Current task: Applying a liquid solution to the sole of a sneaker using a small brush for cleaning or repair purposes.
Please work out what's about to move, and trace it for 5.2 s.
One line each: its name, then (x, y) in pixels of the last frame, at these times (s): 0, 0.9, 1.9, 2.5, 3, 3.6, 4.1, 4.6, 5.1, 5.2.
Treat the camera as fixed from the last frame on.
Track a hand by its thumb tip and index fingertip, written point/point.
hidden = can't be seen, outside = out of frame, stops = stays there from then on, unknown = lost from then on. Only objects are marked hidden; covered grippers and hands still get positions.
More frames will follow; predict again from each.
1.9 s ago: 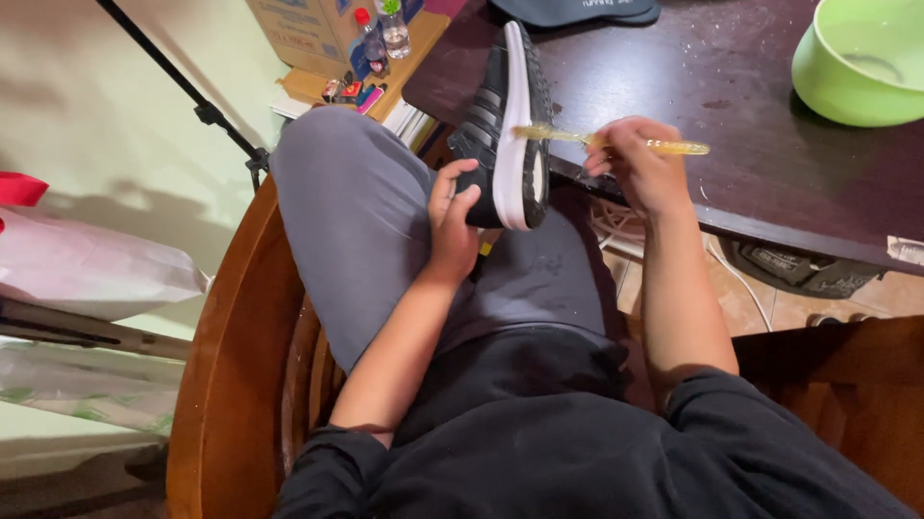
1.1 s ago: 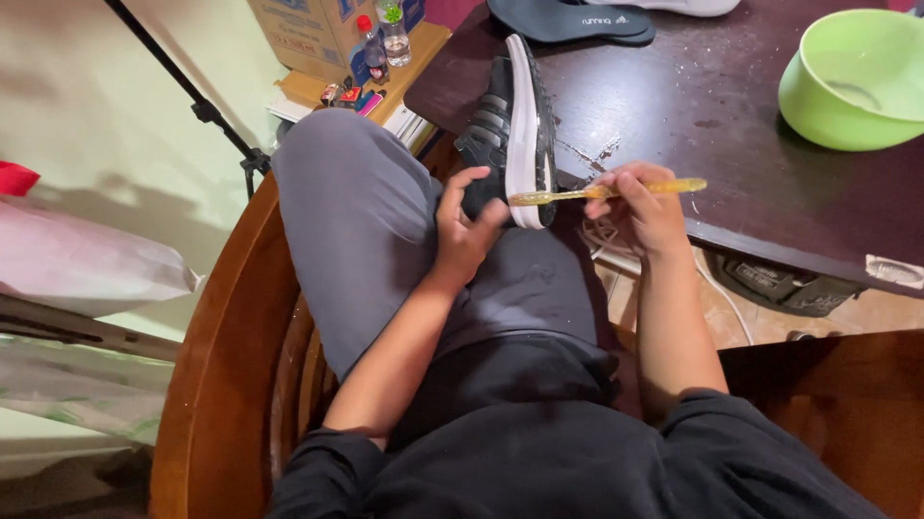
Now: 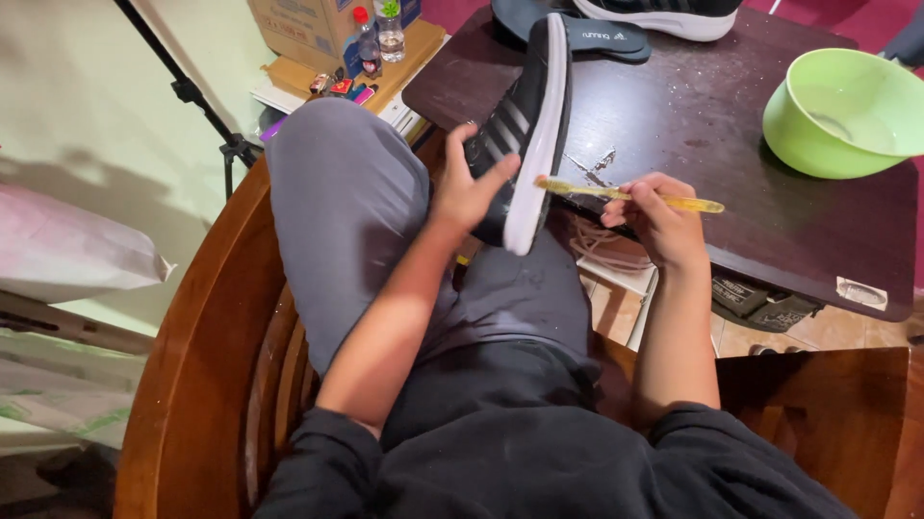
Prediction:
black sneaker with white sole: (525, 133) (578, 197) (554, 219) (551, 226) (547, 229) stops
yellow toothbrush: (630, 195) (648, 212) (686, 188) (657, 144) (625, 156) (672, 182) (672, 193) (640, 191) (649, 161) (633, 157)
left hand: (515, 154)/(476, 126) (550, 246)/(567, 151) (542, 251)/(558, 181) (525, 241)/(562, 190) (520, 249)/(560, 194) (523, 245)/(562, 201) (525, 246)/(563, 197) (530, 253)/(554, 193) stops
right hand: (637, 186)/(626, 192) (590, 230)/(589, 211) (721, 158)/(692, 181) (654, 116)/(654, 114) (614, 135)/(625, 127) (686, 162)/(673, 170) (679, 164)/(680, 182) (645, 180)/(645, 180) (671, 139)/(653, 153) (648, 133)/(633, 152)

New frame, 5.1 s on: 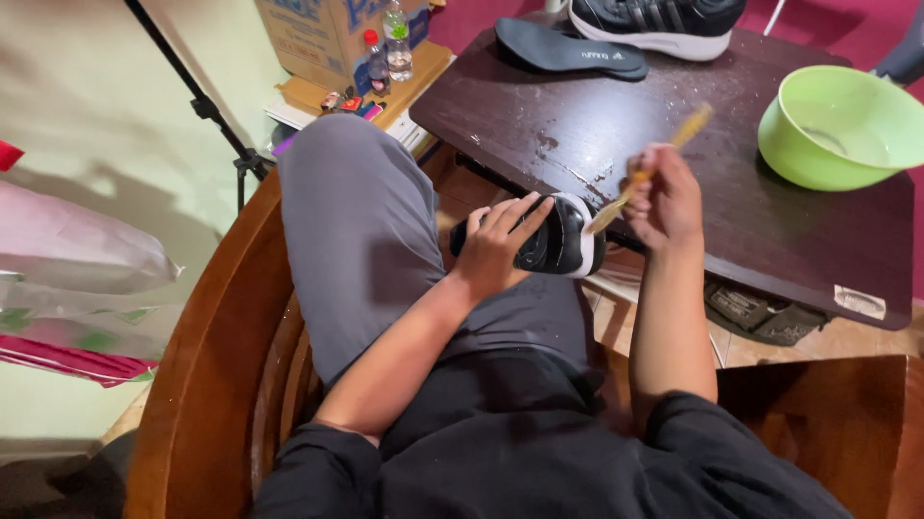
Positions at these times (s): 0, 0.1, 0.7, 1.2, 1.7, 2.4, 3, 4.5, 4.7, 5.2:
yellow toothbrush: (647, 170) (631, 166) (616, 163) (620, 185) (628, 157) (647, 185) (687, 190) (658, 212) (639, 227) (663, 217)
left hand: (531, 261)/(554, 201) (532, 259)/(559, 201) (522, 257)/(559, 209) (530, 258)/(558, 204) (521, 256)/(559, 214) (542, 275)/(554, 202) (561, 274)/(544, 196) (553, 278)/(541, 185) stops
right hand: (667, 149)/(651, 163) (645, 144)/(631, 161) (612, 147)/(603, 166) (617, 171)/(608, 185) (619, 164)/(605, 177) (632, 191)/(623, 201) (667, 201)/(652, 205) (636, 219)/(630, 230) (628, 227)/(620, 242) (649, 215)/(642, 226)

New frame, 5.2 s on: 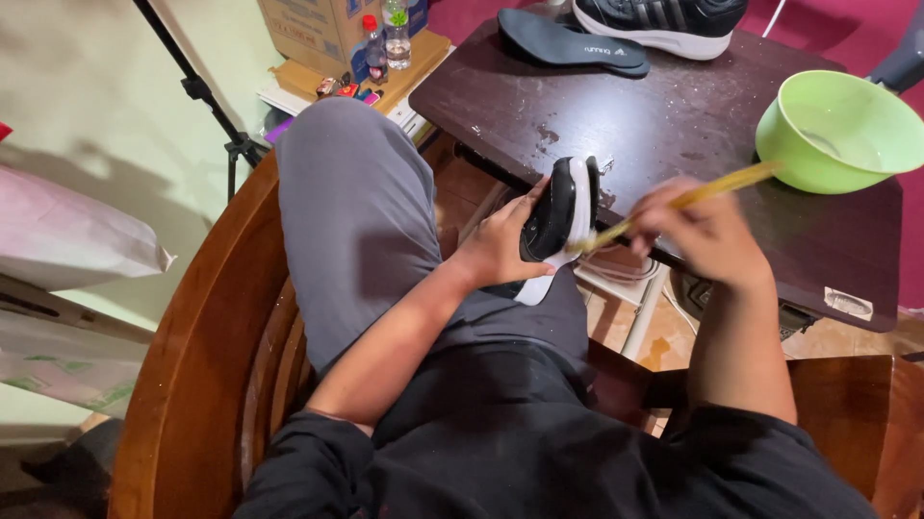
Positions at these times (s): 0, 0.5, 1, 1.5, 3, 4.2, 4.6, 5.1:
black sneaker with white sole: (557, 225) (555, 223) (554, 224) (554, 222) (541, 266) stops
yellow toothbrush: (667, 211) (696, 201) (676, 227) (630, 246) (734, 238) (643, 257) (657, 218) (646, 301)
left hand: (550, 273)/(543, 177) (548, 273)/(541, 175) (545, 282)/(538, 177) (549, 286)/(537, 173) (520, 271)/(548, 269) (554, 320)/(560, 330) (554, 321)/(562, 331) (552, 312)/(560, 323)
right hand: (654, 208)/(646, 220) (662, 212)/(653, 214) (635, 239)/(630, 238) (608, 255)/(601, 252) (739, 229)/(723, 232) (633, 259)/(626, 274) (643, 235)/(636, 248) (629, 309)/(628, 325)

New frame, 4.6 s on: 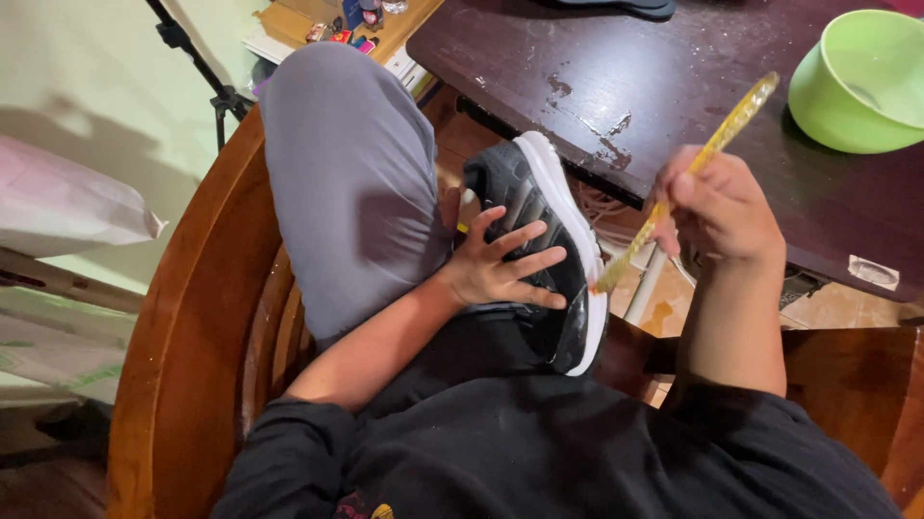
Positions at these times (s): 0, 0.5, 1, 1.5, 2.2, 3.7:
black sneaker with white sole: (543, 242) (543, 240) (534, 230) (536, 229) (532, 225) (496, 210)
yellow toothbrush: (681, 185) (664, 277) (643, 289) (669, 242) (714, 218) (641, 182)
left hand: (560, 292)/(569, 305) (558, 283)/(567, 296) (547, 253)/(561, 260) (511, 244)/(548, 238) (518, 243)/(528, 217) (476, 215)/(433, 150)
right hand: (665, 203)/(656, 218) (646, 285)/(642, 302) (632, 301)/(617, 309) (657, 248)/(646, 252) (673, 239)/(657, 242) (654, 169)/(638, 173)

